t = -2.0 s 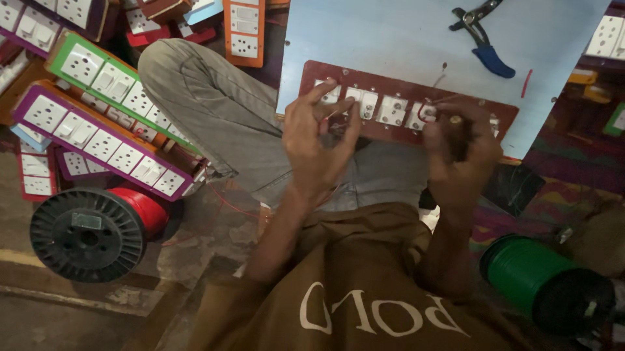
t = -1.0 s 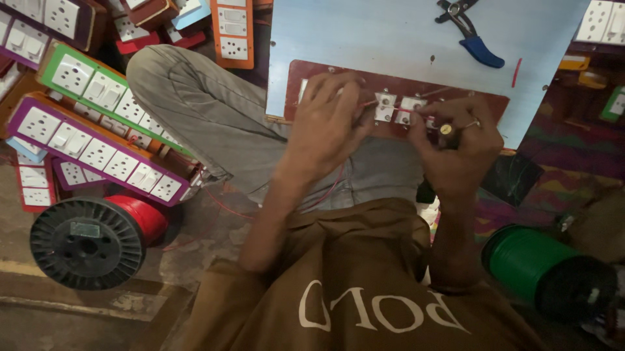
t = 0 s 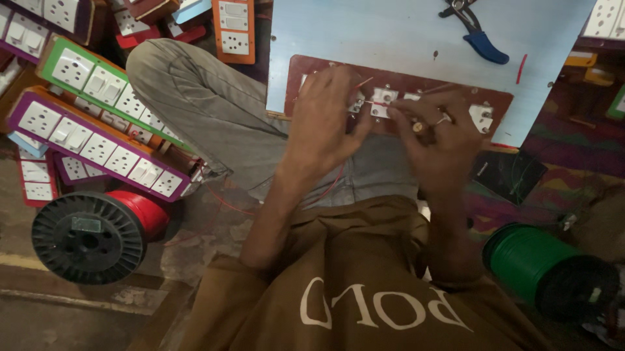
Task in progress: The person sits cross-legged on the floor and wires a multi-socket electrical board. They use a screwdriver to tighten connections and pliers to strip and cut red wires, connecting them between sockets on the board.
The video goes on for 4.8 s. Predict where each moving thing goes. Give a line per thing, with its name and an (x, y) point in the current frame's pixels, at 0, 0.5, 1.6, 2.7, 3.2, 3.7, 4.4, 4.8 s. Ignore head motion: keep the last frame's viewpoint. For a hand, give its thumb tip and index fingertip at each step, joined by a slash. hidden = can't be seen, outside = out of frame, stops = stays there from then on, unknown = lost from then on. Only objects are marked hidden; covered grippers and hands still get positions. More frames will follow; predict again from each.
maroon socket board: (398, 103) (397, 105) (395, 103) (387, 103) (385, 104) (381, 106) stops
yellow-handled screwdriver: (418, 128) (421, 119) (411, 125) (350, 107) (351, 106) (351, 104) (343, 113) (342, 115)
short red jumper wire: (385, 105) (383, 103) (369, 103) hidden hidden (359, 116) stops
long red wire: (333, 185) (328, 187) (325, 189) (316, 189) (309, 192) (307, 194) (303, 200) (305, 199)
left hand: (367, 111)/(354, 88) (350, 112)/(348, 81) (348, 110)/(346, 89) (338, 107)/(326, 82) (337, 114)/(322, 87) (337, 111)/(319, 89) stops
right hand: (395, 112)/(402, 104) (393, 108)/(405, 102) (380, 110)/(388, 101) (352, 115)/(347, 110) (338, 113)/(329, 106) (373, 97)/(374, 98) (372, 114)/(358, 114) (355, 121)/(347, 120)

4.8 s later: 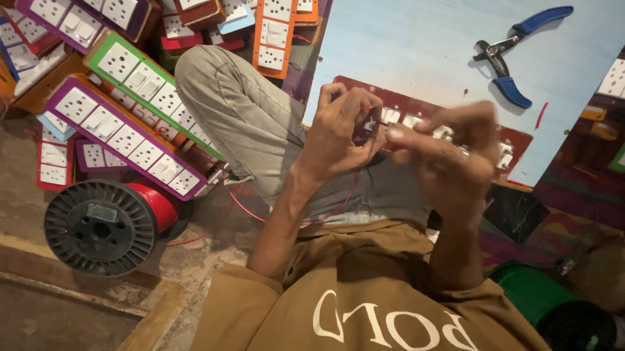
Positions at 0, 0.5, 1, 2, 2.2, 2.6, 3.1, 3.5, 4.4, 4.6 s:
maroon socket board: (428, 129) (425, 125) (429, 126) (429, 126) (428, 126) (430, 125) (398, 120) (403, 116) stops
yellow-handled screwdriver: (398, 131) (401, 133) (428, 127) (412, 130) (416, 126) (423, 129) (486, 156) (535, 176) (520, 165) (518, 166)
long red wire: (342, 206) (339, 204) (338, 203) (255, 209) (255, 209) (258, 212) (269, 216) (300, 219) (308, 216) (310, 215)
left hand: (382, 127)/(375, 107) (390, 132)/(377, 105) (397, 125)/(388, 100) (396, 125)/(392, 113) (399, 125)/(391, 110) (400, 125)/(392, 110) (398, 143)/(393, 133) (484, 162)/(478, 143) (478, 158)/(469, 143) (476, 155)/(472, 143)
right hand: (408, 137)/(406, 136) (419, 130)/(423, 117) (456, 125)/(474, 115) (414, 137)/(423, 116) (422, 138)/(428, 112) (440, 142)/(459, 107) (603, 213)/outside (553, 182)/(578, 170) (549, 172)/(556, 164) (539, 171)/(544, 164)

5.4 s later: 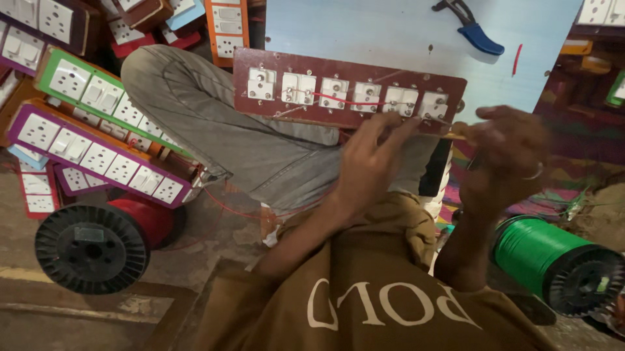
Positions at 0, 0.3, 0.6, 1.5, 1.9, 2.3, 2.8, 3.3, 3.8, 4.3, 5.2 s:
yellow-handled screwdriver: (459, 129) (461, 129) (462, 130) (464, 132) (511, 108) (408, 61) stops
blue-handled wire stripper pliers: (461, 10) (461, 10) (461, 10) (461, 10) (461, 10) (460, 12) (558, 82) (400, 147) (408, 165) (420, 175) (453, 133)
long red wire: (269, 214) (269, 215) (269, 218) (318, 196) (241, 221) (243, 218) (240, 216) (231, 224) (231, 224) (233, 218) (237, 209)
left hand: (394, 143)/(413, 118) (395, 138)/(415, 117) (405, 131)/(419, 113) (415, 131)/(431, 108) (428, 131)/(428, 106) (444, 114)/(440, 100) (414, 124)/(433, 104) (396, 134)/(396, 117) (390, 144)/(392, 130) (419, 176)/(397, 166) (431, 116)/(428, 107)
right hand: (489, 134)/(494, 134) (485, 135)/(486, 136) (492, 133)/(503, 130) (484, 138)/(483, 130) (596, 151)/(571, 111) (476, 7)/outside (592, 64)/(550, 43) (391, 172)/(385, 154) (391, 170)/(402, 135) (410, 178)/(413, 151) (440, 138)/(467, 102)

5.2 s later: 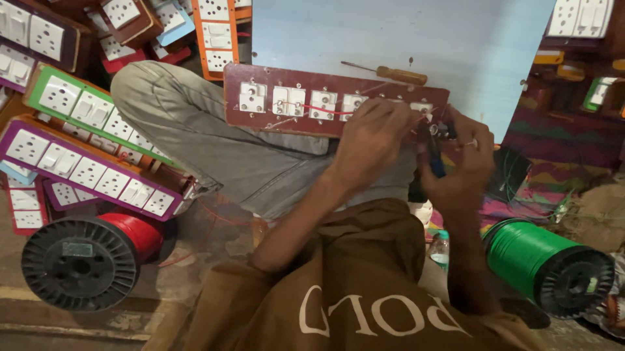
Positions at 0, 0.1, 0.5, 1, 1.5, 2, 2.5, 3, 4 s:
yellow-handled screwdriver: (388, 72) (388, 72) (388, 72) (380, 78) (409, 110) (436, 141) (428, 149) (423, 149) (469, 126)
blue-handled wire stripper pliers: (437, 139) (440, 139) (445, 148) (412, 23) stops
left hand: (415, 123)/(412, 115) (418, 123)/(410, 117) (440, 134)/(417, 118) (404, 134)/(392, 121) (404, 123)/(391, 118) (386, 125)/(383, 125) (384, 124)/(386, 116) (385, 126)/(388, 113) (404, 139)/(393, 119)
right hand: (425, 145)/(449, 109) (430, 146)/(447, 115) (450, 155)/(455, 134) (408, 74)/(412, 54) (542, 93)/(539, 80) (405, 130)/(413, 122) (402, 131)/(410, 128) (403, 127)/(409, 122) (462, 131)/(496, 111)

